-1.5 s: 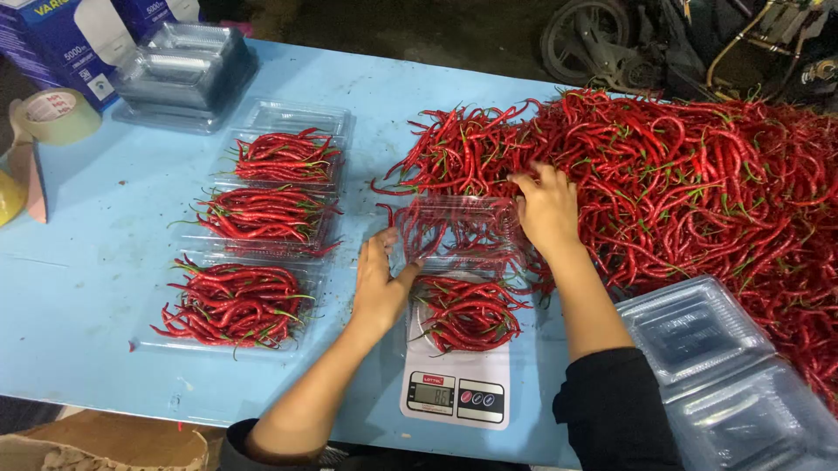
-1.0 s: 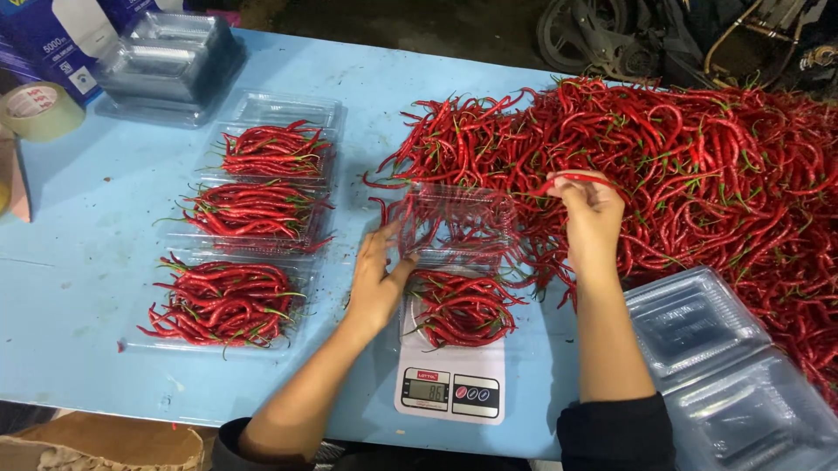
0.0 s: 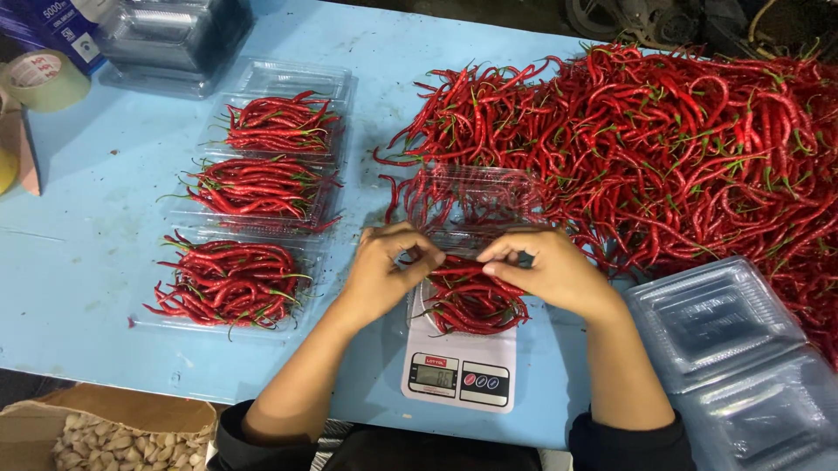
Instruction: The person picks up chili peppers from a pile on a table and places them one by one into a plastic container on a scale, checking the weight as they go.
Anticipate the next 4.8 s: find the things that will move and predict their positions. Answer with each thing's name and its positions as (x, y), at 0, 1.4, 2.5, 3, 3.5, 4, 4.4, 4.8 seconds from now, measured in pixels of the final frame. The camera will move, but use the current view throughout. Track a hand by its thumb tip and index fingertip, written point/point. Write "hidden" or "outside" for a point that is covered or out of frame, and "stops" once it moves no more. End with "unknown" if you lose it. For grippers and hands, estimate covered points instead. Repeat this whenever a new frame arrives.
long curved red chili pepper: hidden hidden hidden hidden hidden (586, 168) (581, 244) (526, 291)
left hand: (442, 260)/(437, 260) (420, 238)/(417, 221) (425, 244)/(424, 226) (426, 244)/(424, 225) (428, 245)/(426, 227) (430, 246)/(428, 229) (433, 246)/(438, 226) (449, 262)/(452, 247)
right hand: (488, 268)/(480, 263) (558, 204)/(557, 194) (579, 165)/(583, 162) (554, 167)/(565, 165) (553, 169)/(565, 166) (570, 171)/(575, 165) (553, 210)/(548, 205) (502, 275)/(495, 271)

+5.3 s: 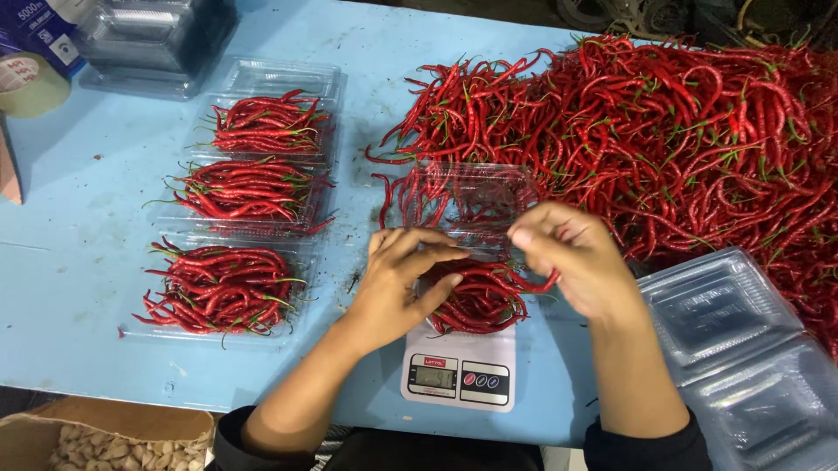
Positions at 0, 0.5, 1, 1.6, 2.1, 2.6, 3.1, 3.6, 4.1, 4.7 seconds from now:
long curved red chili pepper: (516, 280) (480, 274) (510, 291) (507, 292) (503, 293) hidden hidden hidden hidden hidden
left hand: (457, 279)/(463, 260) (435, 256)/(440, 237) (428, 249)/(431, 234) (429, 246)/(430, 234) (430, 248)/(432, 234) (413, 235)/(415, 224) (411, 236)/(408, 213) (409, 235)/(396, 208) (408, 237)/(398, 212) (408, 237)/(402, 214)
right hand: (517, 237)/(513, 232) (486, 283)/(481, 267) (539, 299)/(534, 294) (523, 316)/(528, 308) (526, 308)/(526, 299) (547, 256)/(549, 246) (562, 226)/(569, 215) (582, 221)/(579, 210) (505, 172)/(505, 165) (518, 125)/(521, 121)

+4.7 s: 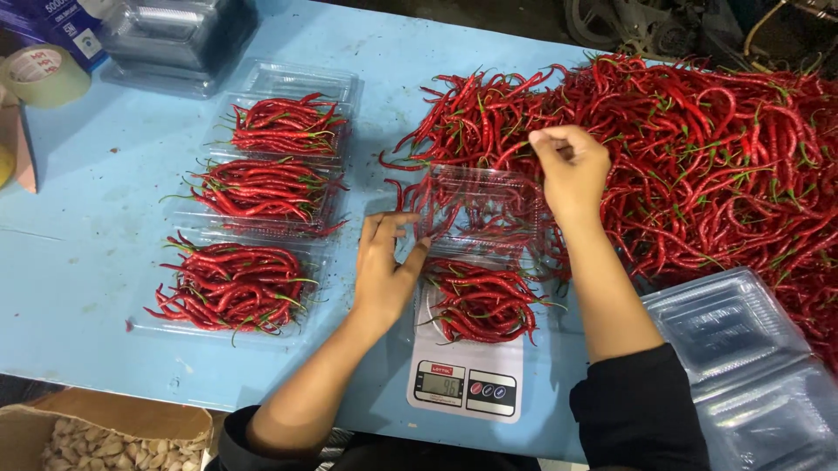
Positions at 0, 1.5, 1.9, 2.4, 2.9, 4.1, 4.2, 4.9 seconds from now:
small red chili pepper: (540, 141) (511, 294) hidden hidden hidden hidden hidden hidden
long thin red chili pepper: hidden hidden hidden hidden hidden (505, 130) (528, 132) (494, 272)
left hand: (423, 242)/(418, 218) (444, 248)/(452, 234) (419, 237)/(418, 215) (426, 240)/(424, 220) (424, 241)/(423, 221) (423, 246)/(416, 218) (425, 245)/(418, 218) (421, 242)/(430, 233)
right hand: (535, 136)/(537, 132) (532, 303)/(524, 291) (557, 241)/(562, 226) (566, 232)/(567, 225) (557, 235)/(559, 225) (549, 130)/(545, 124) (582, 128)/(579, 123) (536, 276)/(530, 263)

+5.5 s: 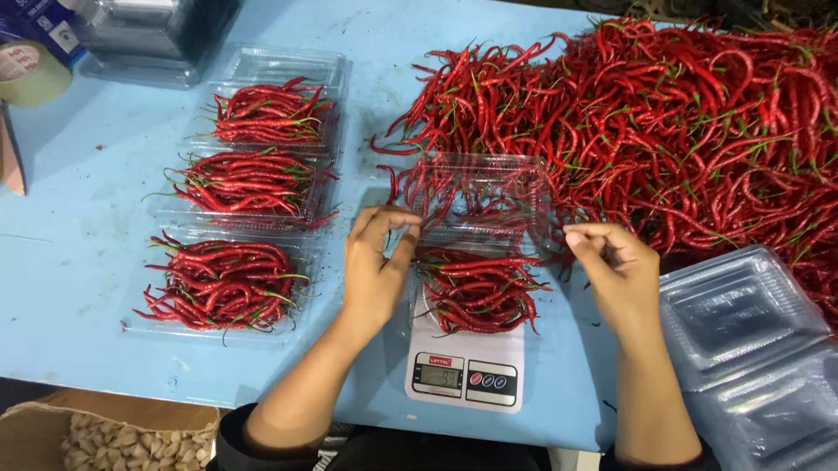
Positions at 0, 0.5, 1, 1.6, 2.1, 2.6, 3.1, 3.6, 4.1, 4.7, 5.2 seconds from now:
clear plastic clamshell container with chilies: (479, 251) (479, 251) (479, 251) (484, 252) (474, 258) (457, 263) (348, 246) (201, 234) (211, 230) (212, 234) (215, 240)
left hand: (412, 229)/(419, 222) (411, 229)/(416, 218) (412, 229)/(414, 218) (396, 243)/(393, 258) (384, 273)/(403, 257) (361, 277)/(380, 251) (238, 289)/(262, 222) (88, 235)/(111, 203) (116, 237)/(132, 213) (114, 238)/(133, 202) (74, 227)/(72, 187)
right hand: (572, 235)/(570, 228) (567, 234)/(568, 226) (566, 234)/(566, 226) (550, 280)/(544, 249) (549, 278)/(538, 257) (542, 279)/(521, 238) (448, 281)/(421, 227) (299, 256)/(278, 206) (298, 269)/(290, 216) (302, 275)/(303, 217) (320, 275)/(319, 213)

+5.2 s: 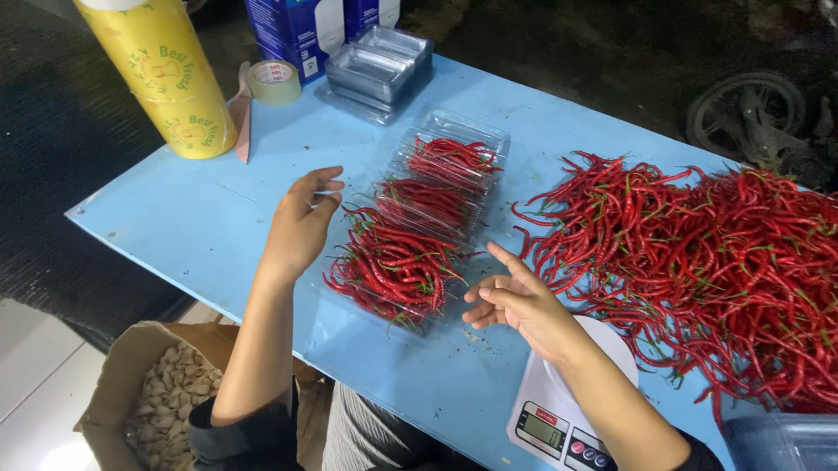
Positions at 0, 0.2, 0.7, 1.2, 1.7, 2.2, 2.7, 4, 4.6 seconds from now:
clear plastic clamshell container: (788, 445) (788, 445) (788, 445) (788, 445) outside outside outside (672, 323) (721, 319)
left hand: (334, 198)/(341, 171) (394, 210)/(402, 180) (675, 374)/(693, 346) (763, 411)/(761, 393) (780, 420)/(781, 398) (798, 417)/(786, 404) (810, 306)/(837, 315) (561, 245)/(571, 232) (574, 286)/(578, 280)
right hand: (484, 295)/(488, 247) (513, 297)/(516, 248) (673, 346)/(701, 292) (816, 429)/(837, 400) (828, 445)/outside outside outside (665, 370)/(659, 365) (711, 361)/(696, 371)

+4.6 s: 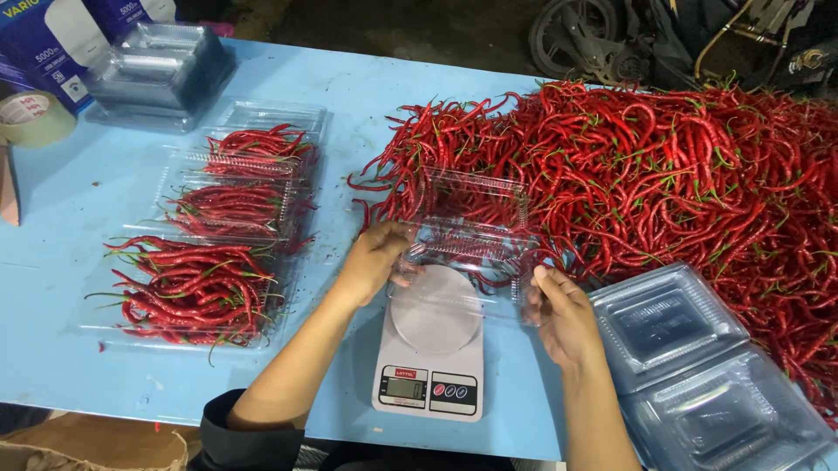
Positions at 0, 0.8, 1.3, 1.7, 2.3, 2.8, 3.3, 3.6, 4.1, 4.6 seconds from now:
clear plastic clamshell container: (469, 243) (445, 255) stops
curved red chili pepper: hidden hidden hidden hidden hidden hidden hidden (543, 205) (538, 225) (459, 273)
left hand: (410, 243)/(417, 235) (387, 238)/(393, 235) (386, 238)/(391, 239) (387, 239)/(385, 239) (388, 242)/(387, 244) (387, 244)/(384, 244) (388, 244)/(389, 243) (387, 241)/(388, 240) (387, 252)/(392, 247) (387, 254)/(387, 248)
right hand: (539, 269)/(532, 282) (512, 286)/(508, 291) (511, 284)/(509, 292) (508, 295)/(506, 306) (505, 299)/(508, 312) (507, 296)/(508, 311) (532, 248)/(527, 240) (535, 202)/(541, 193) (545, 229)/(539, 211) (470, 307)/(459, 304)

